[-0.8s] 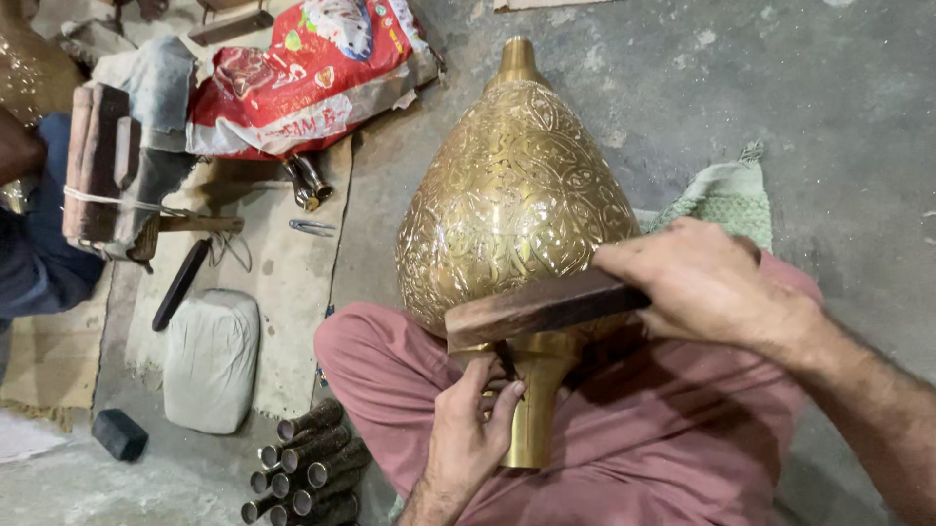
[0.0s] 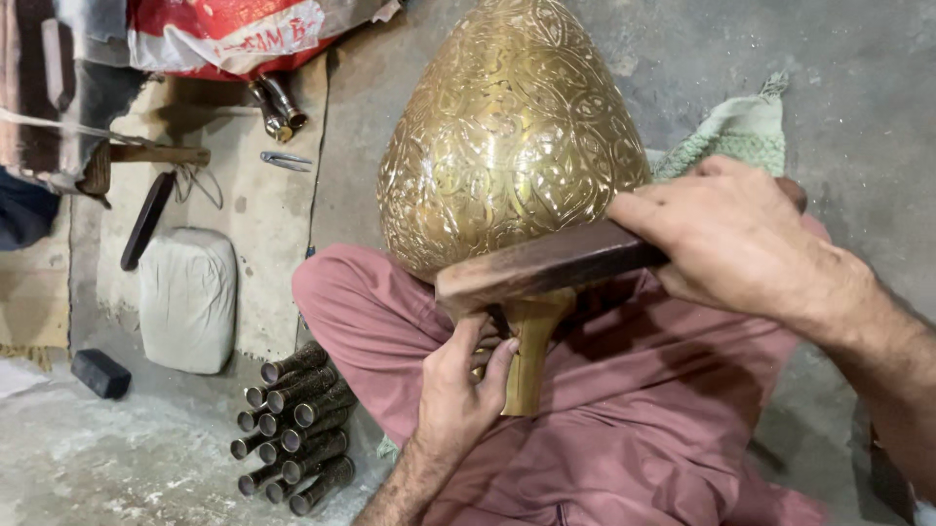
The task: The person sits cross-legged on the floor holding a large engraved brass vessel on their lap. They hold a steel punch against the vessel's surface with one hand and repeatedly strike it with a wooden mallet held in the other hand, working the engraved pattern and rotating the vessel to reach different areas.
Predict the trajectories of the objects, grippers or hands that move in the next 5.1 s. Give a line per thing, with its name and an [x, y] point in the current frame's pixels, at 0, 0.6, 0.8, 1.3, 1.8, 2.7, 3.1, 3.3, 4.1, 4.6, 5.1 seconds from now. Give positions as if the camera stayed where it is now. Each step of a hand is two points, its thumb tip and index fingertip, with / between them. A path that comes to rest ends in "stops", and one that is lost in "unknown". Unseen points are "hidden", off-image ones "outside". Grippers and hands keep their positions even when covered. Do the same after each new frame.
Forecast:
engraved brass vessel: [515, 164] [512, 168] [512, 168] [512, 168] [516, 175] [505, 169] [499, 172] [498, 171] [486, 166] [487, 166] [489, 176]
wooden mallet bar: [614, 245] [615, 254] [697, 264] [713, 293] [703, 275] [567, 229] [557, 216] [559, 216] [602, 201] [640, 199] [670, 198]
dark steel punch: [497, 324] [453, 317] [416, 313] [445, 289] [487, 290] [462, 314] [464, 313] [463, 329] [478, 310] [487, 298] [503, 287]
left hand: [511, 342]/[493, 313] [479, 336]/[464, 311] [442, 337]/[423, 299] [464, 319]/[452, 273] [499, 311]/[487, 278] [487, 318]/[458, 305] [490, 316]/[465, 296] [491, 317]/[469, 298] [491, 313]/[474, 284] [495, 317]/[488, 289] [501, 314]/[494, 272]
right hand: [644, 239]/[628, 223] [661, 268]/[645, 237] [660, 306]/[670, 265] [673, 327]/[687, 301] [670, 310]/[686, 272] [594, 239]/[542, 195] [565, 240]/[548, 185] [551, 224]/[537, 185] [598, 206]/[581, 184] [645, 213]/[626, 172] [653, 227]/[632, 189]

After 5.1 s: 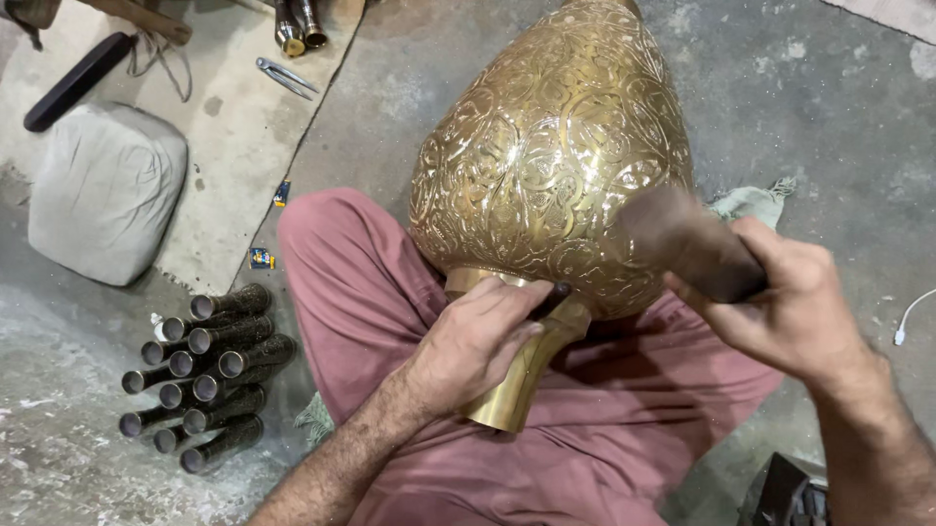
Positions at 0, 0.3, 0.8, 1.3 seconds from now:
wooden mallet bar: [731, 269] [704, 277] [688, 283] [699, 290]
right hand: [701, 290]/[698, 249] [693, 297]/[703, 259] [704, 304]/[696, 256] [711, 309]/[701, 270]

